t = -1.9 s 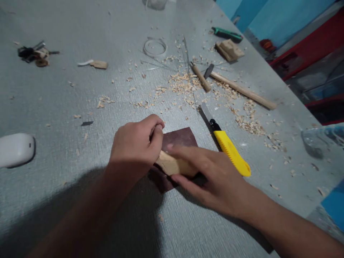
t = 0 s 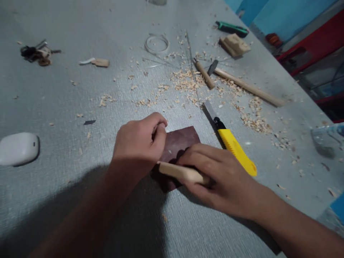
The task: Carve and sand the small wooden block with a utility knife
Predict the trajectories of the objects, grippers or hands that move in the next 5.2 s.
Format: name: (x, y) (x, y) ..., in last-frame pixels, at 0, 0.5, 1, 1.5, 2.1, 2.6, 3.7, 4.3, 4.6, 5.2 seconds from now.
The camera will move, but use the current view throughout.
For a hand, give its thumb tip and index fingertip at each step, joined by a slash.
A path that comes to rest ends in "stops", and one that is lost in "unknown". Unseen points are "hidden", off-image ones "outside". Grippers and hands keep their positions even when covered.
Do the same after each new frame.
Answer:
small carved wooden block: (184, 173) (198, 145) (193, 154) (184, 169) (196, 147) (186, 172) (184, 166) (187, 163) (192, 151) (194, 145)
right hand: (185, 170)/(182, 165) (190, 154)/(192, 151) (186, 161)/(186, 158) (181, 171)/(176, 160) (188, 157)/(189, 156) (184, 167)/(183, 165) (185, 164)/(186, 164) (183, 166)/(185, 165) (186, 160)/(188, 160) (187, 153)/(194, 157)

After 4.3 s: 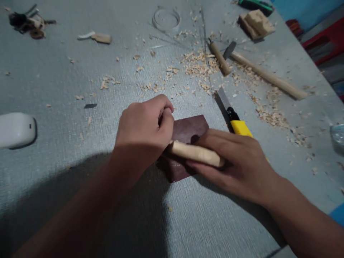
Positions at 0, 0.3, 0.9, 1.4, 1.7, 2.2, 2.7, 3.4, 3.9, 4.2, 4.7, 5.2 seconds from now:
small carved wooden block: (197, 154) (203, 141) (206, 135) (207, 126) (210, 121) (198, 122) (195, 131) (190, 127) (193, 126) (201, 127) (199, 132) (202, 134)
yellow utility knife: (241, 129) (241, 129) (241, 129) (241, 129) (241, 129) (241, 129) (241, 129) (248, 130) (260, 115) (275, 142) (318, 217) (304, 218)
left hand: (167, 111)/(173, 116) (166, 111)/(173, 116) (167, 111)/(172, 117) (175, 111)/(178, 115) (186, 112)/(187, 110) (194, 133)/(190, 124) (199, 142)/(193, 134) (204, 124)/(202, 120) (211, 133)/(217, 112) (238, 148)/(223, 121) (239, 166)/(218, 125) (243, 171)/(220, 125)
right hand: (193, 157)/(195, 156) (196, 151)/(198, 151) (198, 144)/(204, 148) (219, 130)/(214, 113) (225, 127)/(213, 110) (217, 129)/(213, 106) (217, 141)/(207, 115) (230, 127)/(238, 110) (245, 116)/(239, 109) (252, 143)/(238, 131) (272, 194)/(248, 188) (270, 191)/(239, 184)

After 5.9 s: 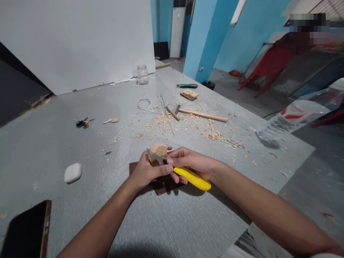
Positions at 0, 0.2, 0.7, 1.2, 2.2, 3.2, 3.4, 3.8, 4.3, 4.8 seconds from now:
small carved wooden block: (159, 153) (159, 152) (160, 153) (157, 152) (154, 149) (161, 154) (160, 154) (169, 160) (131, 107) (125, 80)
yellow utility knife: (182, 171) (182, 172) (180, 168) (178, 163) (182, 157) (175, 165) (177, 158) (181, 110) (156, 106) (168, 67)
left hand: (174, 167)/(171, 149) (176, 168)/(172, 150) (175, 163)/(173, 158) (175, 156)/(171, 161) (165, 156)/(158, 144) (167, 159)/(161, 159) (162, 156)/(159, 157) (166, 168)/(169, 164) (134, 116)/(138, 114) (124, 91)/(124, 98)
right hand: (166, 161)/(171, 170) (167, 164)/(171, 169) (168, 161)/(173, 166) (164, 154)/(169, 160) (172, 142)/(174, 153) (175, 166)/(168, 161) (172, 160)/(166, 151) (180, 116)/(173, 113) (159, 118)/(148, 116) (153, 110)/(141, 112)

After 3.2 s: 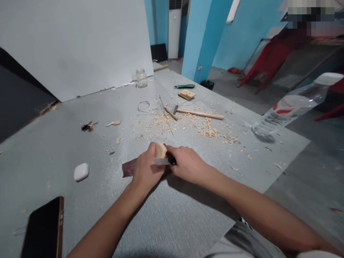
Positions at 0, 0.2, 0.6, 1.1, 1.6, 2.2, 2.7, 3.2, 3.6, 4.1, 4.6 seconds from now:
small carved wooden block: (160, 151) (159, 151) (167, 157) (131, 110) (124, 89) (119, 105) (99, 95) (113, 101) (49, 78) (65, 86) (79, 86)
yellow utility knife: (173, 161) (173, 153) (175, 111) (148, 119) (146, 106) (147, 83) (126, 110) (157, 63) (181, 56) (208, 83) (204, 92)
left hand: (166, 156)/(160, 156) (161, 153)/(158, 154) (165, 164)/(167, 160) (134, 118)/(136, 116) (123, 98)/(123, 104) (119, 114)/(122, 118) (98, 102)/(99, 110) (130, 107)/(129, 114) (90, 59)/(106, 83) (19, 25)/(101, 75) outside/(103, 60)
right hand: (173, 162)/(167, 158) (170, 157)/(165, 149) (176, 116)/(169, 113) (156, 118)/(145, 118) (148, 112)/(138, 114) (145, 87)/(141, 93) (134, 118)/(120, 123) (156, 71)/(150, 75) (142, 26)/(143, 38) outside/(201, 2) (187, 14)/outside

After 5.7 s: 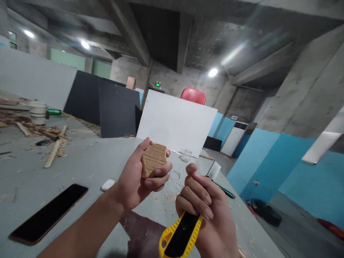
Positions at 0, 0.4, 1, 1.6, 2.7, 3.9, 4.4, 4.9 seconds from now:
small carved wooden block: (154, 160) (158, 164) (160, 164) (158, 162) (156, 159) (166, 161) (166, 161) (169, 163)
yellow utility knife: (189, 221) (196, 233) (204, 232) (213, 238) (193, 219) (195, 182) (196, 177) (180, 180)
left hand: (152, 139)/(166, 156) (156, 140)/(171, 160) (159, 141)/(173, 160) (157, 141)/(171, 158) (151, 139)/(169, 154) (166, 161)/(171, 155) (171, 165)/(165, 154) (176, 167)/(177, 159)
right hand: (193, 175)/(195, 171) (192, 179)/(188, 170) (196, 184)/(187, 167) (208, 180)/(186, 161) (195, 173)/(181, 157) (180, 164)/(177, 173) (181, 166)/(188, 182) (168, 179)/(171, 187)

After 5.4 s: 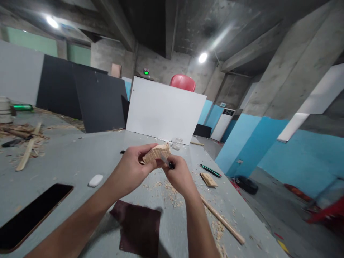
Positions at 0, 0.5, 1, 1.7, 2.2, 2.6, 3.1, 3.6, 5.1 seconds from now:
small carved wooden block: (156, 154) (175, 181) (154, 153) (156, 162) (157, 159) (147, 154) (148, 157) (147, 164) (143, 158)
yellow utility knife: (170, 164) (196, 158) (172, 165) (162, 170) (166, 161) (183, 160) (156, 169) (157, 171) (156, 164)
left hand: (163, 162)/(168, 151) (177, 183)/(182, 171) (159, 150)/(161, 147) (157, 144)/(149, 164) (156, 147)/(153, 162) (149, 143)/(146, 157) (151, 146)/(145, 158) (153, 149)/(145, 161) (148, 145)/(141, 156)
right hand: (164, 165)/(164, 170) (185, 153)/(189, 160) (160, 162)/(165, 170) (159, 175)/(156, 175) (165, 166)/(165, 164) (174, 157)/(177, 161) (152, 174)/(147, 174) (155, 177)/(151, 177) (152, 168)/(152, 170)

